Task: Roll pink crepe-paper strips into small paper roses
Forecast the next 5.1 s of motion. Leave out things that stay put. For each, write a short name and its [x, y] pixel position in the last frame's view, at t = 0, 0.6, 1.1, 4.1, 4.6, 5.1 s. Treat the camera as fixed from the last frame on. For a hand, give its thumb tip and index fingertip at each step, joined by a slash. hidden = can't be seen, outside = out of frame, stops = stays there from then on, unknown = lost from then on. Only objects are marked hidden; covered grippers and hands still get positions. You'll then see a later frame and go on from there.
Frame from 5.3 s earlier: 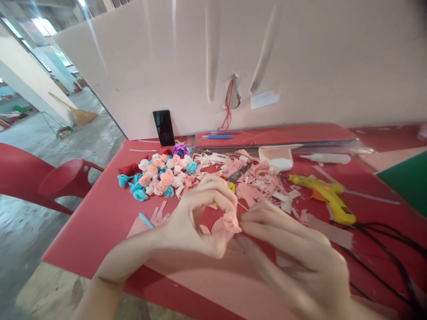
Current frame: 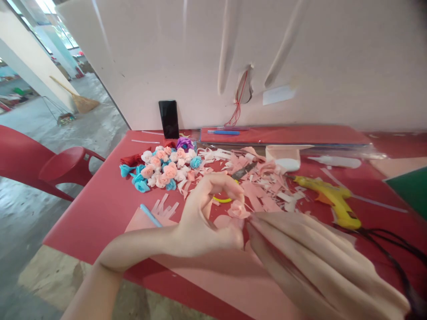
pink crepe-paper rose: [239, 211] [248, 203] [252, 218] [269, 258] [275, 241] [271, 227]
left hand: [244, 218]/[239, 199] [251, 214]/[252, 193] [260, 228]/[250, 224] unknown
right hand: [255, 237]/[240, 229] [268, 218]/[246, 217] [261, 216]/[261, 229] [257, 249]/[245, 253] [266, 233]/[259, 236] [262, 217]/[257, 223]

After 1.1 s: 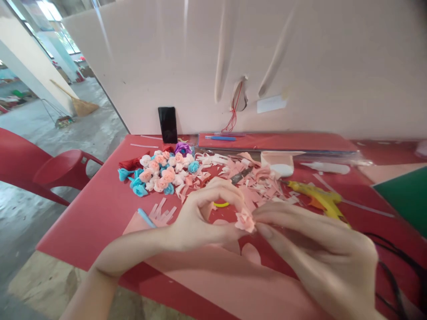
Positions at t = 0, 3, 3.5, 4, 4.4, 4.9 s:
pink crepe-paper rose: [246, 221] [261, 259] [266, 243] [263, 229] [259, 218] [258, 216]
right hand: [254, 219]/[253, 232] [250, 251]/[238, 255] [259, 236]/[251, 239] [255, 221]/[250, 226] [260, 217]/[253, 226] [260, 216]/[251, 224]

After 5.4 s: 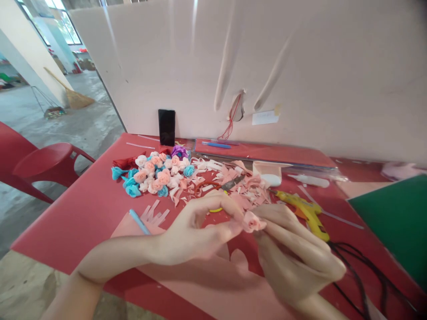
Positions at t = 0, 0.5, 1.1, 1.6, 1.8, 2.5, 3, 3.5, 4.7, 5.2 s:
pink crepe-paper rose: [252, 222] [251, 226] [235, 254] [235, 255] [234, 254] [225, 243] [222, 236] [226, 224] [229, 216] [236, 214]
left hand: [242, 223]/[243, 237] [226, 202]/[234, 211] [236, 239]/[225, 247] [240, 246]/[223, 245] [243, 233]/[222, 243] [191, 231]/[192, 237] [187, 272]/[199, 268] [211, 256]/[218, 255] [237, 257]/[236, 260] [233, 233]/[236, 240]
right hand: [251, 224]/[247, 229] [247, 218]/[242, 227] [243, 247]/[228, 250] [243, 249]/[222, 250] [243, 249]/[225, 249] [229, 237]/[226, 243] [224, 229]/[223, 236] [230, 219]/[227, 225] [238, 213]/[231, 219] [243, 210]/[240, 220]

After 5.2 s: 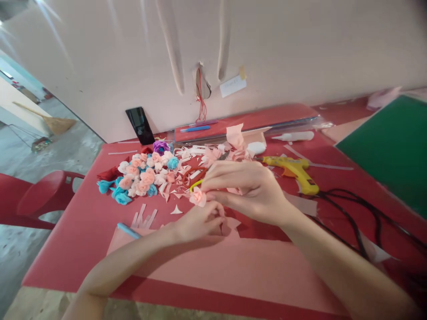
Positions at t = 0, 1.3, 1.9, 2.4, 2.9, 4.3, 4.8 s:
pink crepe-paper rose: [197, 197] [206, 199] [202, 203] [202, 203] [197, 202] [200, 211] [198, 208]
pink crepe-paper petal piece: [230, 224] [191, 190] [191, 192] [192, 191] [194, 190] [195, 200] [193, 198]
left hand: [223, 213]/[227, 219] [190, 193]/[195, 195] [184, 197]/[196, 195] [181, 193]/[196, 202] [181, 196]/[193, 206] [196, 213]/[198, 216] [193, 215]/[194, 217]
right hand: [204, 192]/[201, 203] [206, 195]/[192, 198] [201, 198]/[187, 204] [202, 198]/[189, 203] [200, 197]/[192, 206] [194, 207]/[190, 211] [195, 207]/[189, 210]

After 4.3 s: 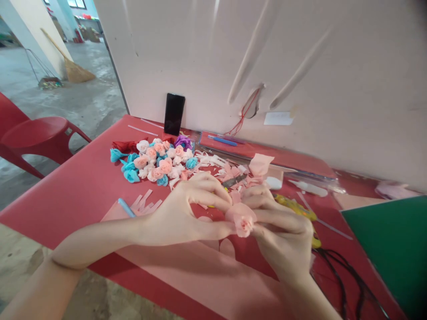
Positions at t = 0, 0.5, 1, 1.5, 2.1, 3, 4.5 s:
pink crepe-paper rose: [244, 226] [244, 223] [240, 213] [243, 199] [241, 212] [231, 216] [219, 226]
pink crepe-paper petal piece: [240, 212] [239, 211] [236, 203] [237, 202] [236, 210] [226, 212] hidden
left hand: [238, 226]/[241, 230] [233, 226]/[238, 230] [235, 214]/[234, 225] [230, 202]/[237, 227] [250, 215]/[246, 221] [235, 217]/[226, 221] [218, 229]/[223, 232]
right hand: [235, 219]/[232, 221] [235, 219]/[235, 221] [231, 215]/[230, 212] [241, 212]/[244, 208] [232, 216]/[234, 215] [230, 224]/[230, 231] [245, 233]/[224, 235]

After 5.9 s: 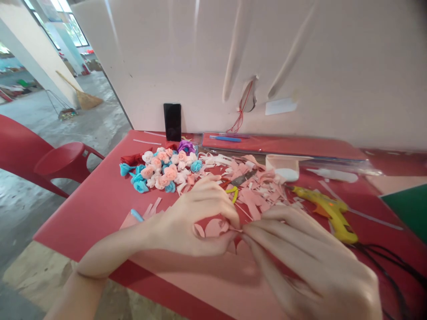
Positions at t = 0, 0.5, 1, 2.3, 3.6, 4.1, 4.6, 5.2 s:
pink crepe-paper rose: [227, 228] [224, 223] [227, 222] [242, 246] [240, 228] [245, 230] [245, 252] [243, 255]
left hand: [234, 231]/[235, 234] [226, 226]/[226, 230] [228, 231]/[231, 230] [230, 225]/[229, 246] [228, 224]/[230, 233] [234, 222]/[231, 232] [241, 234]/[229, 244] [247, 242]/[239, 253]
right hand: [256, 230]/[244, 242] [255, 228]/[235, 235] [250, 227]/[245, 245] [254, 243]/[236, 244] [238, 229]/[224, 236] [242, 229]/[229, 239] [248, 243]/[226, 253] [256, 244]/[235, 251]

